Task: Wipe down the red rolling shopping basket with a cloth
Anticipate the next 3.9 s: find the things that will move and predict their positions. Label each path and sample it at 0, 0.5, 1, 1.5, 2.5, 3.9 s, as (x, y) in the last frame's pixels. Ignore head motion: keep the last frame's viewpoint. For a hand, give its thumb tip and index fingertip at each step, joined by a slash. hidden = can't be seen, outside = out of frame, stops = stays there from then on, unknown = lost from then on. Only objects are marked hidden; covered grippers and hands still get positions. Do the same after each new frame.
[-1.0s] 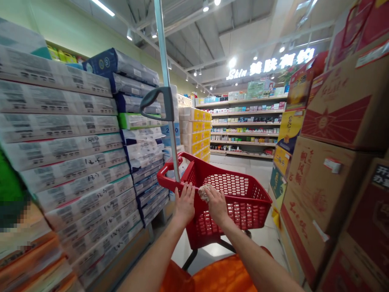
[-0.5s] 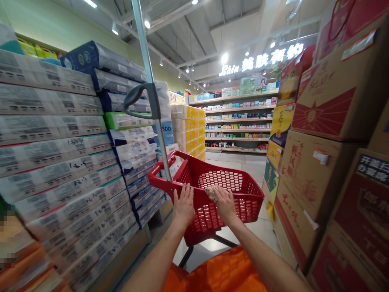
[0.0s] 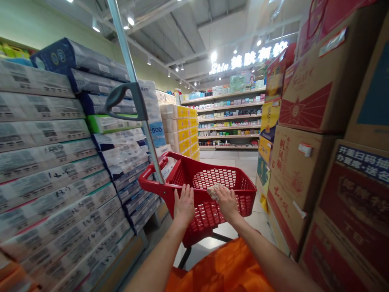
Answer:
crumpled beige cloth: (213, 191) (233, 191) (209, 193) (198, 192) (192, 192) (230, 190)
left hand: (191, 205)/(192, 188) (193, 208)/(192, 189) (191, 208)/(192, 189) (182, 206)/(182, 187) stops
right hand: (224, 197)/(216, 188) (240, 197)/(234, 187) (219, 198)/(212, 189) (205, 198)/(200, 189) (199, 198)/(191, 189) (227, 191)/(225, 186)

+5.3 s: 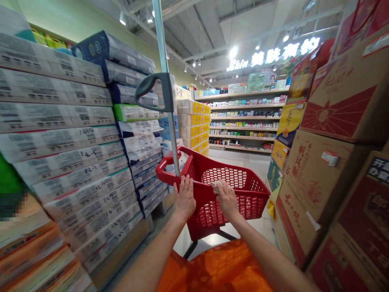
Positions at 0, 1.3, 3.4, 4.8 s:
red rolling shopping basket: (214, 192) (221, 201) (221, 194) (218, 193)
crumpled beige cloth: (216, 187) (189, 184) (178, 203) (189, 203)
left hand: (191, 197)/(193, 179) (175, 192)/(174, 175) unknown
right hand: (221, 194)/(217, 184) (189, 189)/(184, 178) (188, 202)/(179, 194) (192, 211)/(186, 207)

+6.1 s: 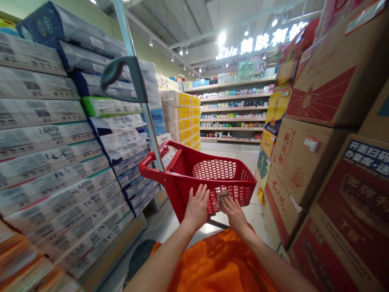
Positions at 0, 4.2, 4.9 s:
crumpled beige cloth: (222, 198) (205, 182) (225, 179)
left hand: (206, 207)/(209, 190) outside (183, 186)/(187, 173)
right hand: (228, 205)/(219, 199) (209, 183)/(202, 179) (229, 185)/(221, 176)

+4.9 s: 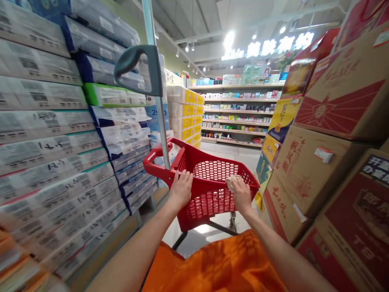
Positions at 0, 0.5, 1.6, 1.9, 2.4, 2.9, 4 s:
red rolling shopping basket: (204, 185) (203, 187) (205, 189) (206, 187) (208, 188) (208, 187) (209, 191)
crumpled beige cloth: (232, 183) hidden (249, 200) (233, 204) (217, 208) (198, 198) (182, 176)
left hand: (189, 188)/(193, 174) (187, 192)/(191, 175) (191, 197)/(194, 177) (190, 210)/(194, 191) (179, 212)/(184, 192) (171, 214)/(175, 193) (160, 182)/(160, 166)

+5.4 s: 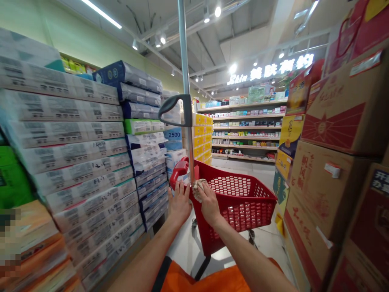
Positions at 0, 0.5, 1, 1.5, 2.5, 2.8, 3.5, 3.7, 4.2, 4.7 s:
red rolling shopping basket: (225, 204) (226, 209) (222, 208) (225, 204) (228, 197) stops
crumpled beige cloth: (199, 190) (188, 126) (188, 149) (192, 169) (226, 187) (234, 184) (246, 181) (255, 181) (252, 178) (226, 175)
left hand: (189, 201)/(189, 184) (183, 198)/(183, 180) (182, 201)/(181, 181) (183, 200)/(183, 181) (214, 201)/(213, 183) (218, 191)/(216, 180) (220, 191)/(216, 176) (223, 192)/(220, 177) (219, 196)/(221, 178) (224, 185)/(225, 172)
right hand: (207, 196)/(199, 187) (194, 138)/(185, 130) (191, 164)/(183, 158) (197, 185)/(188, 178) (230, 196)/(225, 182) (238, 191)/(229, 181) (254, 188)/(242, 181) (258, 186)/(249, 179) (255, 186)/(246, 177) (227, 177)/(228, 166)

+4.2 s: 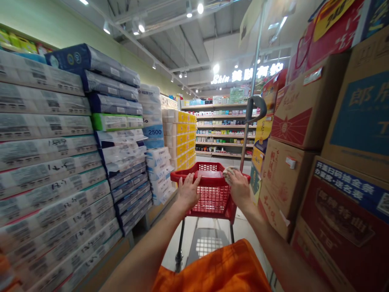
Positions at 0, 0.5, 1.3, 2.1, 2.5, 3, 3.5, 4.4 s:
red rolling shopping basket: (209, 190) (207, 190) (208, 189) (205, 190) (201, 192) (197, 192) (199, 191) (200, 190)
crumpled beige cloth: (229, 174) (205, 172) (191, 172) (187, 173) (214, 174) (205, 173) (206, 174) (194, 171)
left hand: (198, 192)/(200, 175) (203, 181)/(204, 169) (202, 177)/(202, 170) (190, 176)/(191, 171) (216, 178)/(217, 173) (206, 178)/(208, 173) (205, 178)/(207, 173) (196, 177)/(199, 173)
right hand: (230, 180)/(223, 172) (205, 173)/(206, 163) (225, 181)/(222, 176) (233, 180)/(227, 175) (232, 178)/(228, 173) (228, 178)/(222, 174) (231, 178)/(225, 176) (232, 178)/(227, 176)

